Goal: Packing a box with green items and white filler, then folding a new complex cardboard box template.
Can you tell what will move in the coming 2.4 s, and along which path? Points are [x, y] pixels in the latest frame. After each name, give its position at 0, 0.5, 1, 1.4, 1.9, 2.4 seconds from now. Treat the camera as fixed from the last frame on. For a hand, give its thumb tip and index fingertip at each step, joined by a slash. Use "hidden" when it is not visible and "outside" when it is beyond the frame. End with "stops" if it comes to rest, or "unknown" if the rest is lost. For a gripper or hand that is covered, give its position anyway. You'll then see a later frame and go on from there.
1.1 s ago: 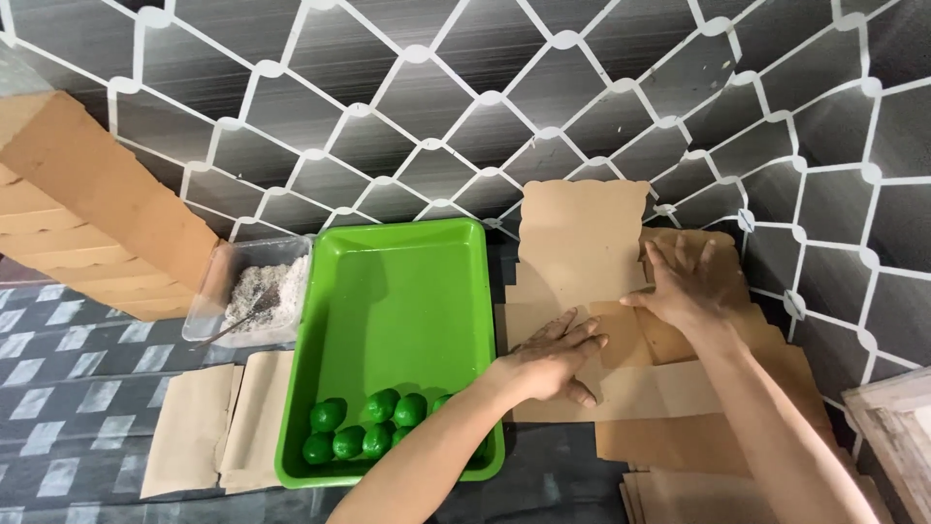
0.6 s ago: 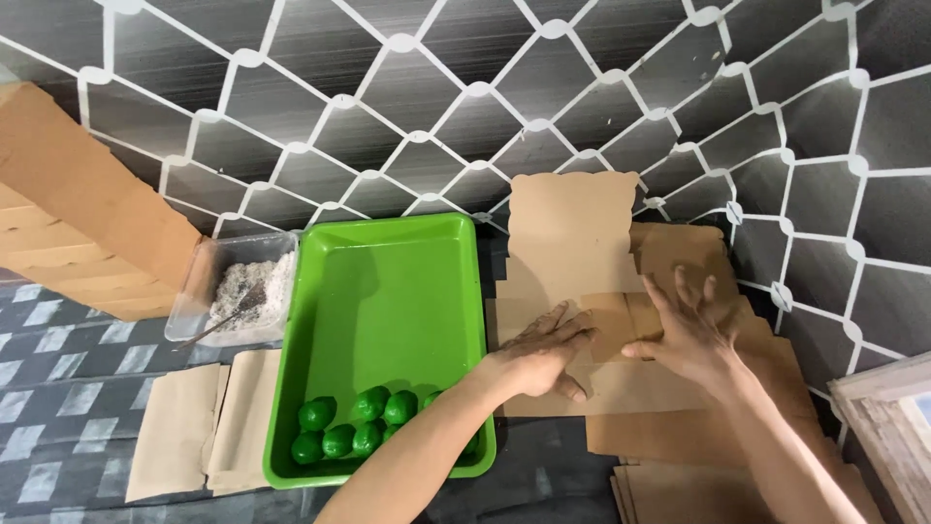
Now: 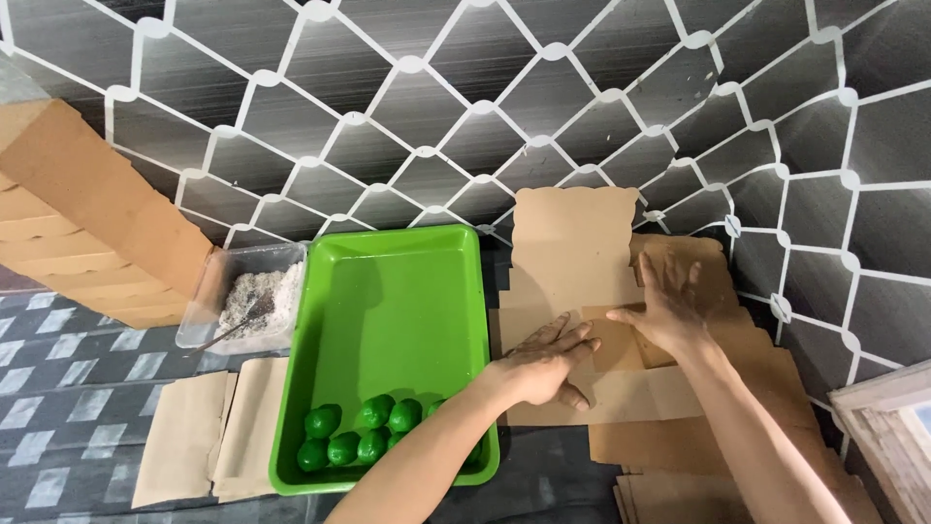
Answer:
right hand: [609, 312]/[643, 249] [618, 315]/[654, 255] [620, 334]/[648, 270] [613, 315]/[658, 252] [622, 353]/[656, 282] [612, 305]/[646, 244]

